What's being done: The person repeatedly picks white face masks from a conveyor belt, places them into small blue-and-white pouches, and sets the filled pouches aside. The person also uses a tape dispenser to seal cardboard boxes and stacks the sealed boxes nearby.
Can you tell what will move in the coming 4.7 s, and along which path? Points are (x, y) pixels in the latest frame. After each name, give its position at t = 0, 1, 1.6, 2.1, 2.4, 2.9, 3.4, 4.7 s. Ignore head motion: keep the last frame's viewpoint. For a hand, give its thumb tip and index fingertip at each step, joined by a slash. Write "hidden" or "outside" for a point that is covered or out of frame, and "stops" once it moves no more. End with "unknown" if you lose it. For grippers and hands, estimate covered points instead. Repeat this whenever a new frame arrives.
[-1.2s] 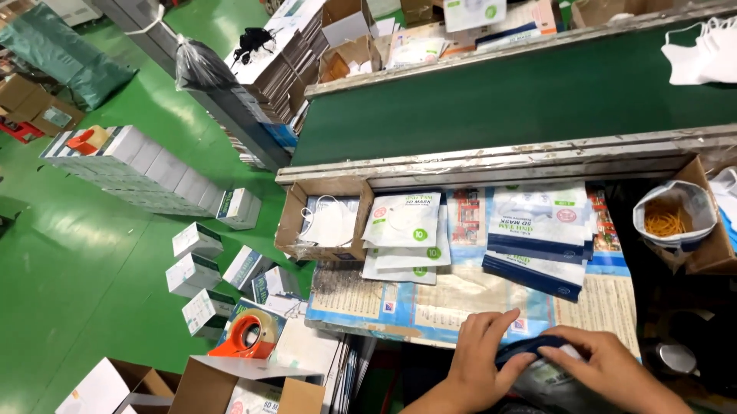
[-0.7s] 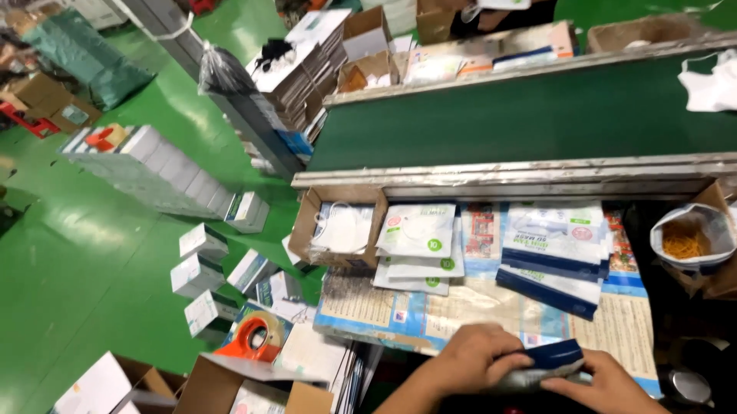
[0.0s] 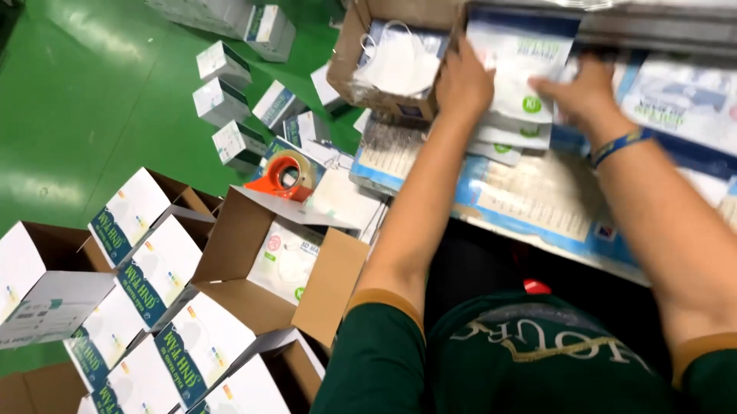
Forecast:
blue-and-white mask pouch: (516, 69) (521, 157) (509, 180) (400, 212) (345, 226) (243, 254) (273, 247) hidden
stack of filled mask pouches: (509, 130) (517, 123) (507, 142) (406, 180) (354, 206) (255, 256) (279, 251) hidden
left hand: (496, 63)/(457, 22) (500, 178)/(443, 88) (497, 212)/(491, 160) (397, 243)/(405, 206) unknown
right hand: (537, 77)/(561, 62) (537, 182)/(547, 107) (529, 212)/(533, 166) (540, 265)/(522, 198) (599, 224)/(587, 195) (623, 223)/(607, 201) (595, 248)/(577, 221) (646, 246)/(643, 218)

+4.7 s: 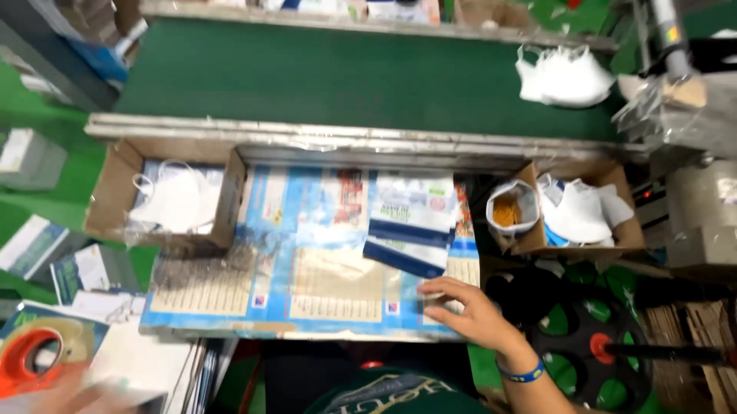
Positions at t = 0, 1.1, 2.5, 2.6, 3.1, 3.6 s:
left hand: (219, 377)/(205, 356) (328, 275)/(315, 254) (329, 272)/(324, 260) (328, 270)/(324, 258) (335, 282)/(331, 268) (333, 268)/(328, 251)
right hand: (428, 314)/(419, 291) (423, 243)/(446, 216) (419, 240)/(448, 212) (417, 239)/(447, 211) (423, 251)/(448, 224) (426, 238)/(449, 210)

